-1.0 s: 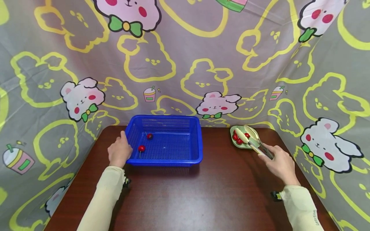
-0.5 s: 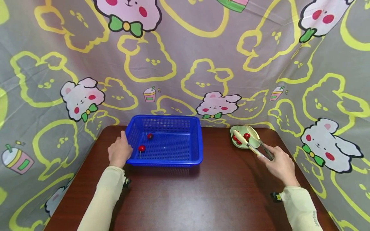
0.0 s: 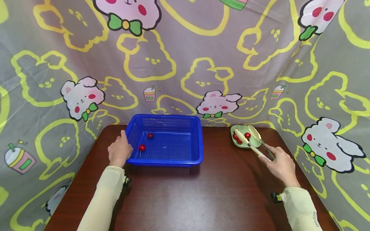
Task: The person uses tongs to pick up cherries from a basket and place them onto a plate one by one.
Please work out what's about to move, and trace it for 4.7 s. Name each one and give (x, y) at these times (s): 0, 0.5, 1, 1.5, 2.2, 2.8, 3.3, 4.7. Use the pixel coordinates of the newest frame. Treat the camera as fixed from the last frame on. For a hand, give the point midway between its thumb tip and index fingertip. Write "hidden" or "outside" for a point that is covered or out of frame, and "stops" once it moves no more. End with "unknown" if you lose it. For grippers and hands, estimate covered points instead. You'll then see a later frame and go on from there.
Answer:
metal tongs with cream tips: (256, 144) (250, 140) (213, 135) (176, 130) (162, 135) (162, 133) (166, 129) (222, 128)
red cherry: (150, 135) (150, 135) (150, 135) (150, 135) (150, 135) (151, 130) (152, 125) (204, 115)
right hand: (262, 151) (256, 148) (218, 140) (179, 134) (167, 138) (166, 134) (171, 131) (229, 133)

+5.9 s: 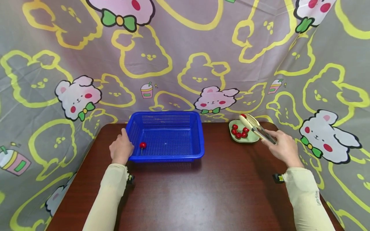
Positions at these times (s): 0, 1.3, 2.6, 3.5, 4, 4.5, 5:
metal tongs with cream tips: (258, 130) (265, 138) (263, 140) (261, 136) (251, 133) (238, 130) (216, 129)
red cherry: (243, 117) (253, 127) (252, 130) hidden hidden hidden (251, 133)
right hand: (263, 135) (271, 144) (269, 145) (267, 142) (257, 138) (243, 136) (221, 134)

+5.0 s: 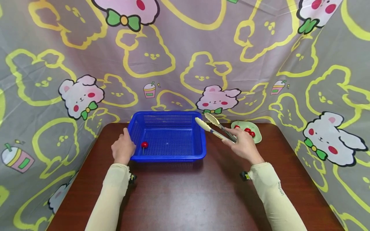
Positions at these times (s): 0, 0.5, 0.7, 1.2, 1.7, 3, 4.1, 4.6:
metal tongs with cream tips: (218, 130) (186, 133) (173, 138) (163, 143) (160, 146) (166, 134) (211, 125) (229, 128)
red cherry: (145, 144) (145, 144) (145, 144) (145, 144) (145, 144) (152, 128) (195, 114) (214, 115)
right hand: (224, 135) (193, 138) (180, 141) (165, 145) (162, 148) (172, 138) (217, 130) (235, 133)

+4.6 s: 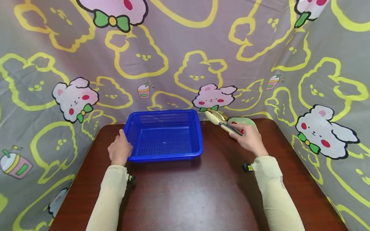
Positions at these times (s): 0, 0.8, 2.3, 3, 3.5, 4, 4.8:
metal tongs with cream tips: (224, 124) (245, 131) (252, 135) (252, 133) (250, 133) (247, 132) (230, 127)
red cherry: (209, 112) (231, 119) (242, 125) hidden hidden (239, 127) (239, 127)
right hand: (230, 129) (251, 136) (258, 140) (257, 139) (255, 138) (253, 138) (237, 133)

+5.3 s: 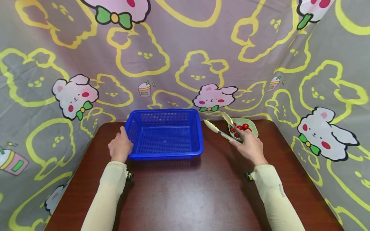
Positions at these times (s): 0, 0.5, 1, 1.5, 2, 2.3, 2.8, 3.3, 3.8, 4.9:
metal tongs with cream tips: (227, 130) (223, 133) (221, 137) (220, 139) (220, 140) (220, 141) (220, 142) stops
right hand: (233, 135) (228, 136) (222, 139) (221, 141) (222, 143) (222, 145) stops

